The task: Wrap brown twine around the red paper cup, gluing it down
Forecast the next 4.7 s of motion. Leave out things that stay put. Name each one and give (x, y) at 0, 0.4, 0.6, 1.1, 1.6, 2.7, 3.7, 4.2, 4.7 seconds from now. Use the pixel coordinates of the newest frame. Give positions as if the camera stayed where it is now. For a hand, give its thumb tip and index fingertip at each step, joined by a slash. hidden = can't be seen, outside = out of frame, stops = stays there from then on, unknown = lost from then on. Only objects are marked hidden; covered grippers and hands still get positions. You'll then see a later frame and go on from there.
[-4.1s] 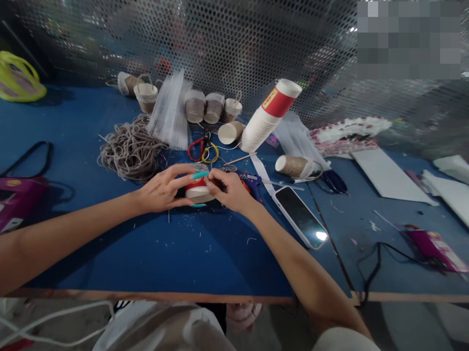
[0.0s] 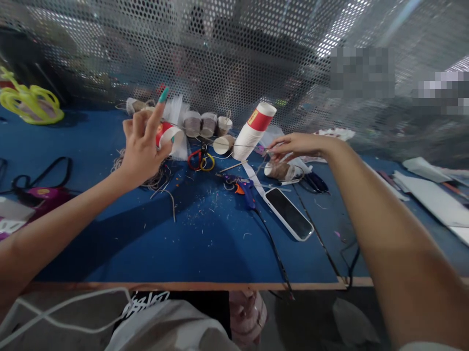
red paper cup partly wrapped in twine: (167, 137) (168, 147) (182, 155) (192, 165) (194, 168) (197, 174) (192, 177) (195, 178) (195, 174)
blue hot glue gun: (243, 186) (243, 186) (243, 186) (243, 186) (243, 186) (243, 186) (243, 186) (241, 185) (250, 169)
strand of brown twine: (231, 145) (237, 146) (237, 155) (231, 156) (228, 151) (217, 141) (240, 140) (222, 174) (222, 174)
left hand: (170, 142)/(161, 106) (171, 147)/(165, 113) (183, 155)/(184, 125) (192, 173)/(197, 149) (193, 177)/(197, 156) (199, 165)/(199, 141) (224, 132)/(221, 127) (207, 183)/(194, 154) (190, 180)/(188, 169)
right hand: (267, 153)/(267, 155) (290, 145)/(287, 147) (283, 139)/(282, 139) (254, 152)/(258, 138) (239, 136)/(237, 139) (227, 122)/(231, 126) (250, 141)/(253, 146) (225, 185)/(243, 190) (241, 175)/(246, 181)

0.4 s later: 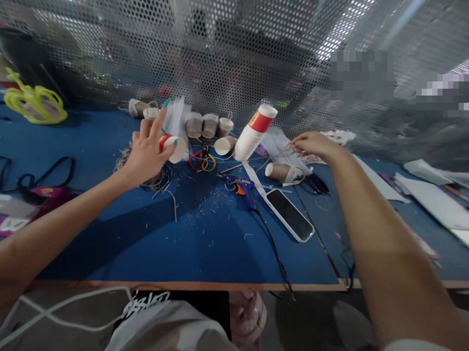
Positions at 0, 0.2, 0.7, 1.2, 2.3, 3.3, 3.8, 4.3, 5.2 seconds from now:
red paper cup partly wrapped in twine: (170, 147) (184, 156) (194, 166) (196, 169) (198, 174) (193, 178) (196, 179) (196, 174) (200, 179)
blue hot glue gun: (244, 187) (244, 187) (244, 187) (244, 187) (244, 187) (244, 187) (242, 185) (252, 170) (237, 177)
strand of brown twine: (238, 147) (238, 156) (232, 157) (230, 152) (218, 142) (241, 141) (223, 174) (223, 174) hidden
left hand: (172, 147)/(167, 114) (185, 156)/(186, 126) (193, 174)/(199, 149) (195, 178)/(199, 157) (201, 166)/(201, 142) (225, 133)/(223, 128) (208, 184)/(196, 155) (192, 180)/(190, 169) (203, 193)/(199, 160)
right hand: (291, 146)/(288, 149) (284, 140)/(282, 141) (255, 153)/(259, 139) (241, 138)/(238, 140) (228, 123)/(233, 127) (251, 142)/(254, 147) (226, 186)/(243, 190) (242, 176)/(246, 181) (229, 188)/(234, 187)

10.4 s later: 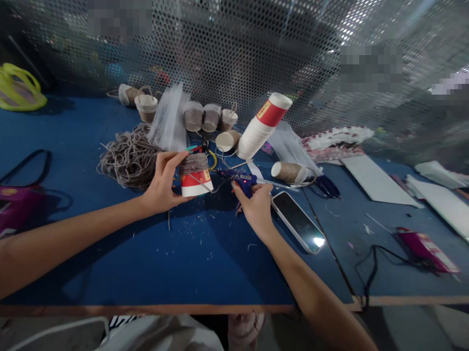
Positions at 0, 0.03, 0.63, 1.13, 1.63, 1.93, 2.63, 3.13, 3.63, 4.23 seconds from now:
red paper cup partly wrapped in twine: (196, 175) (195, 176) (191, 180) (187, 184) (193, 188) (196, 195) (197, 198) (195, 198) (193, 194) (192, 195)
blue hot glue gun: (242, 181) (242, 182) (265, 177) (257, 179) (252, 183) stops
strand of brown twine: hidden hidden hidden (196, 219) (212, 186) (221, 168) (222, 176) hidden hidden (206, 213)
right hand: (231, 183)/(255, 187) (232, 183)/(257, 186) (251, 174)/(275, 182) (242, 180)/(266, 181) (224, 193)/(239, 180) (207, 209)/(227, 177) (215, 209)/(227, 186) (219, 224)/(219, 224) (234, 225)/(230, 227) (239, 211)/(254, 191)

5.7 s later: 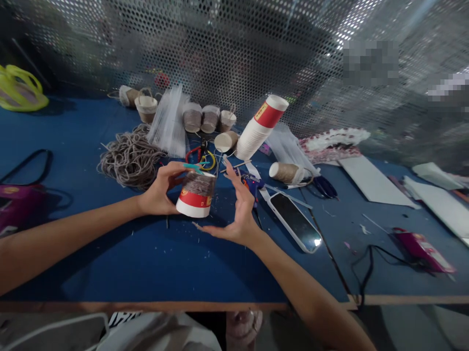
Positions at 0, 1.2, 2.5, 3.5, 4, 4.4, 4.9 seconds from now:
red paper cup partly wrapped in twine: (196, 194) (197, 192) (200, 184) (198, 180) (199, 189) stops
left hand: (191, 217)/(183, 170) (192, 215)/(186, 167) (197, 201)/(198, 164) (195, 197)/(197, 158) (195, 202)/(203, 167) stops
right hand: (200, 224)/(229, 178) (231, 220)/(236, 223) (201, 222)/(229, 186) (220, 218)/(221, 218) (224, 212)/(225, 218) (259, 195)/(246, 204) (224, 213)/(223, 219)

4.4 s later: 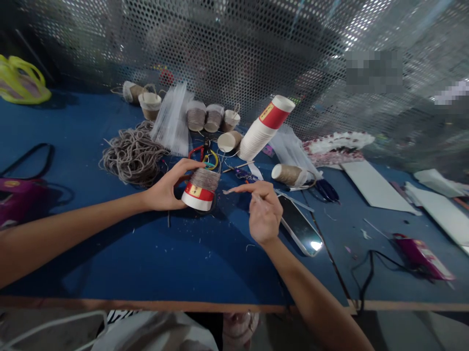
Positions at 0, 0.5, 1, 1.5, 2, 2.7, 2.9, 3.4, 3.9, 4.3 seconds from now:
red paper cup partly wrapped in twine: (201, 189) (200, 189) (203, 188) (199, 178) (199, 182) (197, 176) stops
left hand: (197, 201)/(207, 167) (197, 201)/(207, 169) (199, 210)/(203, 167) (201, 200)/(195, 160) (199, 212)/(196, 164) (200, 195)/(193, 156) stops
right hand: (262, 197)/(249, 205) (227, 213)/(226, 220) (207, 214)/(232, 175) (246, 180)/(268, 185) (246, 187)/(256, 189) (237, 192)/(262, 191) (236, 194)/(258, 192) (235, 193)/(257, 193) (237, 193)/(258, 194) (240, 192)/(260, 193)

